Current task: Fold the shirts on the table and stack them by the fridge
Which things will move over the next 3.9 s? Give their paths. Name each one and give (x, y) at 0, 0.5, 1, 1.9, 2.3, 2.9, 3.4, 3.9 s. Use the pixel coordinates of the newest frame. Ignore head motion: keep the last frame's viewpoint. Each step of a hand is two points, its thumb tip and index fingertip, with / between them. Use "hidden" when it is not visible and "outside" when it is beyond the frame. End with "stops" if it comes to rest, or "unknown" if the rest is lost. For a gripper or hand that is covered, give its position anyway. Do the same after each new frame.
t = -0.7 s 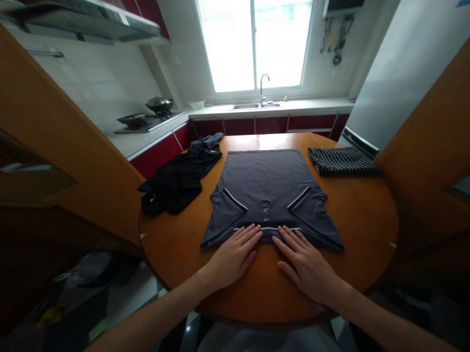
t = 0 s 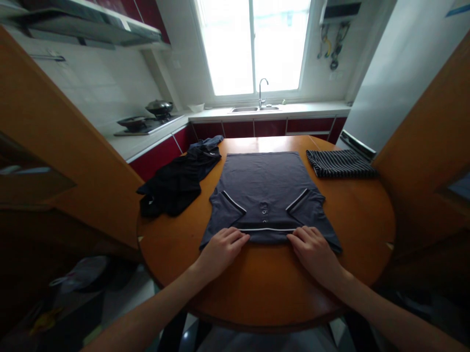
left hand: (243, 244)/(251, 239) (238, 243)/(242, 245) (261, 253)/(268, 229) (256, 256)/(263, 231) (256, 256)/(264, 233) (252, 256)/(257, 228) (208, 254)/(214, 230) (200, 257)/(207, 245)
right hand: (294, 241)/(288, 241) (299, 244)/(297, 250) (271, 252)/(264, 229) (294, 249)/(292, 222) (276, 247)/(271, 220) (286, 247)/(281, 225) (326, 248)/(318, 224) (342, 256)/(327, 245)

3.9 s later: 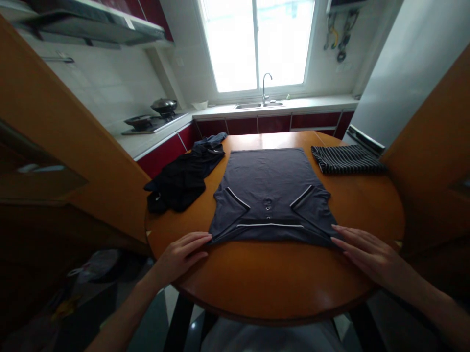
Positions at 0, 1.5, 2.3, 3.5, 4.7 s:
left hand: (205, 251)/(212, 239) (231, 246)/(240, 226) (246, 262)/(255, 236) (201, 255)/(215, 248) (205, 242)/(214, 240)
right hand: (348, 252)/(332, 241) (321, 249)/(311, 226) (292, 268)/(281, 237) (342, 254)/(322, 241) (352, 246)/(333, 241)

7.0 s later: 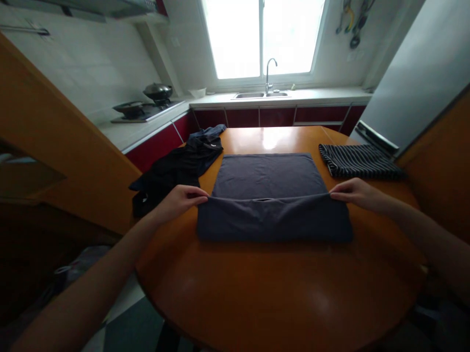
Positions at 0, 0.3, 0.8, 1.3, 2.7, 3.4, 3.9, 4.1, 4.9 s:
dark grey polo shirt: (272, 198) (270, 194) (269, 193) (269, 191) (268, 190) (269, 190) (268, 191) (269, 191) (269, 206)
left hand: (209, 200)/(209, 200) (218, 191)/(216, 193) (222, 184)/(220, 186) (223, 179)/(222, 179) (229, 187)/(234, 178) (217, 220)/(215, 200) (203, 224)/(215, 218) (201, 226)/(210, 222) (226, 191)/(223, 193)
right hand: (330, 197)/(328, 201) (318, 191)/(320, 197) (314, 184)/(317, 189) (312, 180)/(316, 185) (300, 189)/(300, 177) (325, 207)/(328, 193) (340, 223)/(329, 219) (344, 226)/(335, 226) (313, 193)/(313, 196)

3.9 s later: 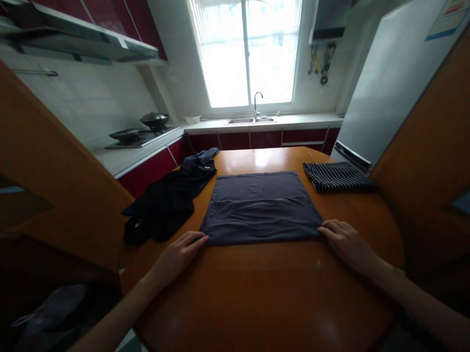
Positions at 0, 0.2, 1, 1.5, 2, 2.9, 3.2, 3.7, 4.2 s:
dark grey polo shirt: (261, 208) (261, 208) (263, 224) stops
left hand: (199, 246)/(210, 239) (197, 248)/(206, 244) (221, 211)/(218, 213) (218, 207)/(215, 212) (262, 227)/(263, 211) (262, 230)/(259, 212) (232, 234)/(229, 217) (195, 229)/(197, 216) (223, 186)/(223, 181)
right hand: (328, 235)/(318, 232) (332, 238)/(325, 239) (301, 208)/(302, 211) (306, 205)/(307, 208) (273, 219)/(269, 205) (274, 230)/(274, 212) (297, 229)/(299, 213) (319, 220)/(317, 207) (304, 179)/(301, 175)

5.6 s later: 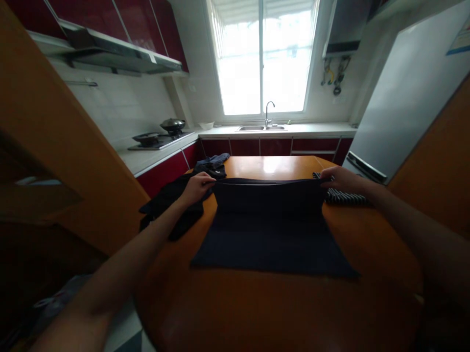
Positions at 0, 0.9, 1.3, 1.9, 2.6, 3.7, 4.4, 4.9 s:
dark grey polo shirt: (270, 224) (270, 236) (270, 238) (271, 240) (269, 238) (273, 238) (269, 239) (275, 238)
left hand: (215, 183)/(216, 182) (195, 248)/(203, 246) (194, 253)/(204, 250) (195, 256)/(203, 253) (271, 233)/(274, 218) (273, 234)/(273, 217) (230, 233)/(224, 217) (281, 236)/(280, 220)
right hand: (321, 186)/(322, 185) (344, 255)/(344, 260) (348, 260)/(343, 263) (352, 267)/(342, 269) (272, 230)/(272, 214) (274, 235)/(275, 218) (276, 234)/(284, 217) (282, 233)/(284, 217)

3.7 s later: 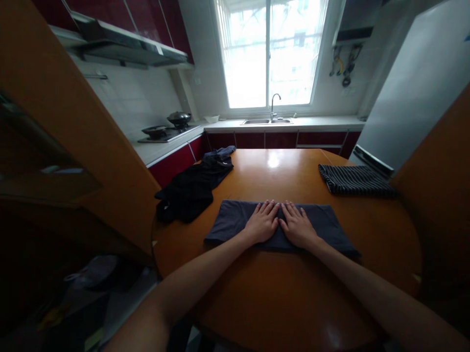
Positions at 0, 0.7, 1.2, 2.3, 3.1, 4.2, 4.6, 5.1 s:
left hand: (279, 220)/(279, 205) (238, 218)/(232, 204) (286, 221)/(286, 208) (284, 220)/(279, 203) (249, 212)/(244, 202) (235, 208)/(231, 196) (233, 208)/(230, 202) (231, 206)/(229, 203)
right hand: (280, 221)/(281, 206) (282, 220)/(289, 205) (287, 220)/(289, 206) (295, 215)/(302, 205) (306, 215)/(314, 205) (316, 209)/(319, 199) (317, 211)/(316, 205) (323, 210)/(327, 208)

